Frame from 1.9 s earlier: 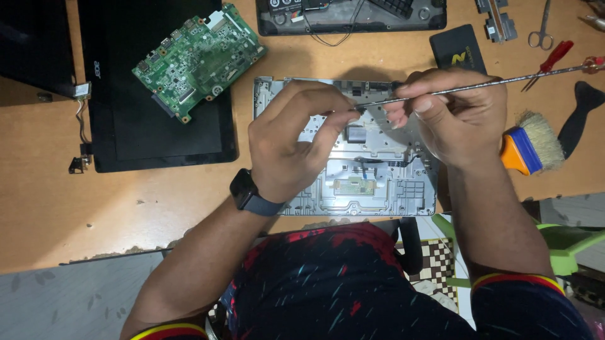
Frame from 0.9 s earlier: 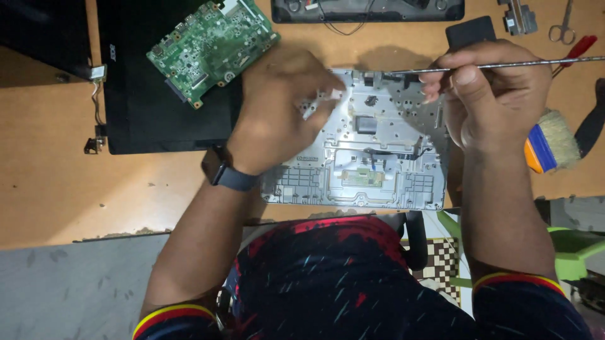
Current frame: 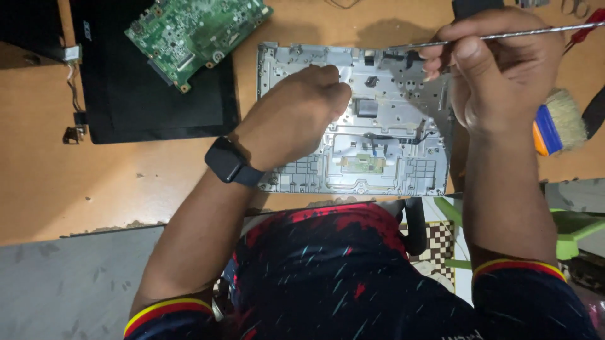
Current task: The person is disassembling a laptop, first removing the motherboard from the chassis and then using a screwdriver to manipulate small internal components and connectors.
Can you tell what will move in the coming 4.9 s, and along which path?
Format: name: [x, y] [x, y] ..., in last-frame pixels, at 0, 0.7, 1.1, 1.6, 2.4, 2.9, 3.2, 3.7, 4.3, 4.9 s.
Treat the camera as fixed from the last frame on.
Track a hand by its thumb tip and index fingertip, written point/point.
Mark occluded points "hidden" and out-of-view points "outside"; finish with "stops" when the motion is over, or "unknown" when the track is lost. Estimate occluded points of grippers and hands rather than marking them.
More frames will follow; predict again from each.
long red-handled screwdriver: [539, 32] [541, 31] [563, 25] outside [541, 81] [534, 80] [532, 74] [508, 40] [504, 37] [494, 31]
left hand: [307, 105]/[325, 114] [316, 101]/[326, 112] [333, 114]/[324, 113] [351, 37]/[353, 47] [361, 70]/[365, 76] [357, 66]/[362, 78] [361, 72]/[363, 76] [361, 67]/[358, 60] [363, 67]/[360, 61] [371, 73]/[365, 59]
right hand: [461, 44]/[446, 34] [454, 46]/[441, 35] [461, 40]/[448, 26] [481, 55]/[467, 45] [448, 81]/[435, 71] [450, 82]/[440, 73] [450, 80]/[439, 70] [433, 57]/[414, 52] [429, 56]/[414, 52] [421, 58]/[411, 47]

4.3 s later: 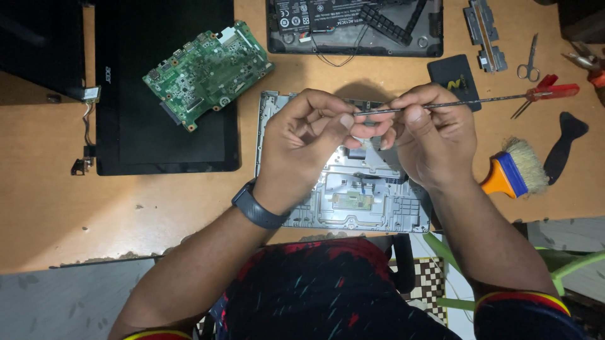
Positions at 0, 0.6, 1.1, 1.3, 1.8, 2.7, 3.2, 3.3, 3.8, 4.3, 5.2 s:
long red-handled screwdriver: [468, 102] [460, 97] [462, 97] [476, 96] [531, 118] [518, 218] [508, 219] [508, 220] [423, 242] [395, 211] [391, 215]
left hand: [353, 121]/[350, 116] [359, 126]/[354, 115] [353, 121]/[356, 113] [331, 108]/[337, 109] [335, 189]/[336, 174] [324, 217]/[338, 215] [322, 218]/[339, 213] [322, 217]/[337, 214] [330, 219]/[338, 218] [330, 218]/[337, 217] [326, 217]/[336, 218]
right hand: [408, 112]/[396, 108] [401, 114]/[393, 105] [405, 112]/[399, 104] [418, 112]/[410, 105] [457, 127]/[457, 123] [431, 208]/[431, 200] [416, 199]/[417, 191] [415, 200]/[417, 191] [399, 205]/[389, 200] [384, 189]/[376, 195] [383, 184]/[375, 183]

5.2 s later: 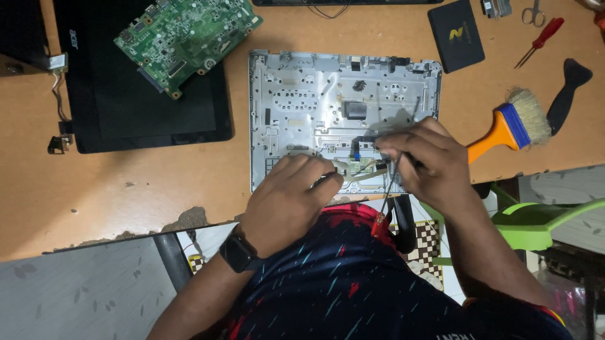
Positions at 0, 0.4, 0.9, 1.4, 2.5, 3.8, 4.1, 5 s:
long red-handled screwdriver: [394, 175] [440, 165] [510, 149] [507, 147] [493, 120] [495, 117] [510, 114] [509, 96]
left hand: [327, 182]/[337, 182] [328, 183]/[337, 177] [326, 183]/[336, 177] [327, 185]/[337, 177] [449, 141]/[443, 139] [447, 134]/[457, 141] [346, 145]/[357, 130] [363, 93]/[359, 89]
right hand: [385, 143]/[376, 143] [475, 151]/[461, 121] [416, 150]/[406, 148] [408, 148]/[400, 146] [406, 149]/[422, 154] [417, 145]/[424, 154] [395, 143]/[398, 144] unknown

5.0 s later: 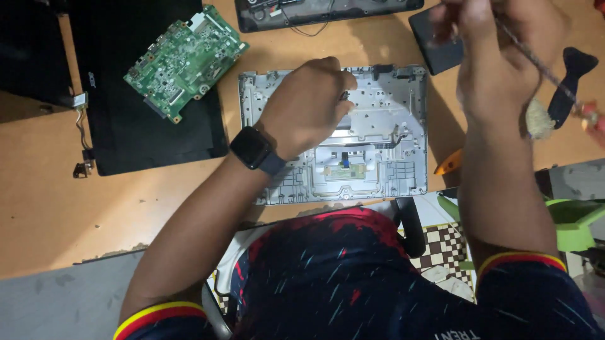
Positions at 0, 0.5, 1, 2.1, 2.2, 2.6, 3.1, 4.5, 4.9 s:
long red-handled screwdriver: [475, 97] [472, 87] [439, 97] [437, 96] [436, 95] [432, 95] [446, 87] [435, 92] [431, 91]
small dark metal piece with screws: [344, 95] [356, 79] [363, 83] [368, 73] [368, 72] [366, 70] [372, 70] [368, 76] [367, 79]
left hand: [346, 103]/[343, 99] [357, 89]/[361, 73] [362, 89]/[359, 72] [357, 78]/[359, 70] [355, 77]/[360, 71] [353, 74]/[360, 80] [352, 81]/[359, 81] [356, 80]/[359, 68] [353, 80]/[359, 72]

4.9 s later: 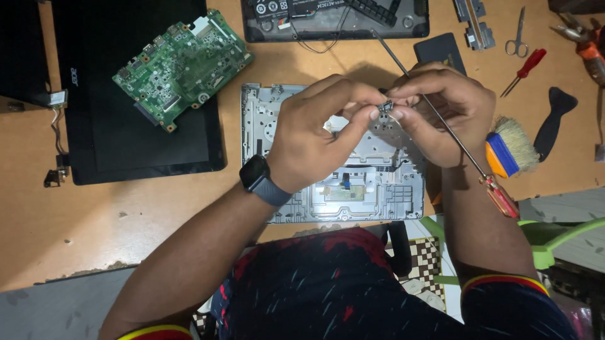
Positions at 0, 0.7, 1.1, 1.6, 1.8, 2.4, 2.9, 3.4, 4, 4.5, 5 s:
small dark metal piece with screws: [386, 108] [380, 102] [376, 104] [375, 104] [379, 105] [382, 105] [386, 111] [394, 121] stops
left hand: [373, 109]/[381, 101] [371, 104]/[376, 93] [370, 104]/[373, 95] [369, 106]/[370, 95] [372, 110]/[374, 99] [375, 111]/[376, 96] [382, 114]/[383, 103] [387, 120]/[388, 114] [390, 125]/[392, 114] [394, 131]/[394, 118] [390, 126]/[395, 112]
right hand: [390, 107]/[396, 91] [385, 105]/[391, 91] [379, 109]/[386, 95] [378, 110]/[386, 94] [381, 107]/[389, 95] [385, 107]/[394, 97] [393, 116]/[398, 104] [399, 123]/[405, 115] [402, 124]/[406, 118] [407, 122]/[408, 117] [401, 119]/[409, 111]

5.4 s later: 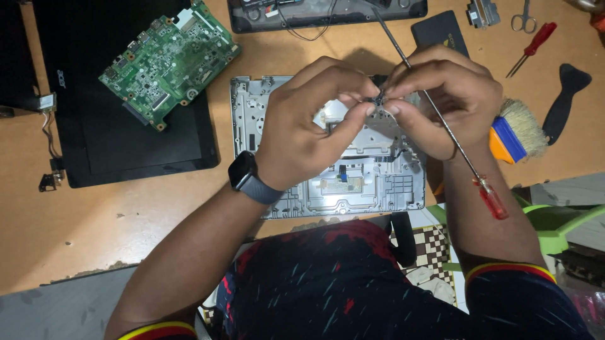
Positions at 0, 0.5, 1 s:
long red-handled screwdriver: [439, 114] [434, 114] [453, 111]
small dark metal piece with screws: [377, 100] [374, 100] [345, 101]
left hand: [368, 103]/[373, 92] [364, 100]/[372, 93] [340, 104]/[353, 95]
right hand: [385, 101]/[391, 92] [380, 94]/[386, 88] [395, 75]/[401, 76]

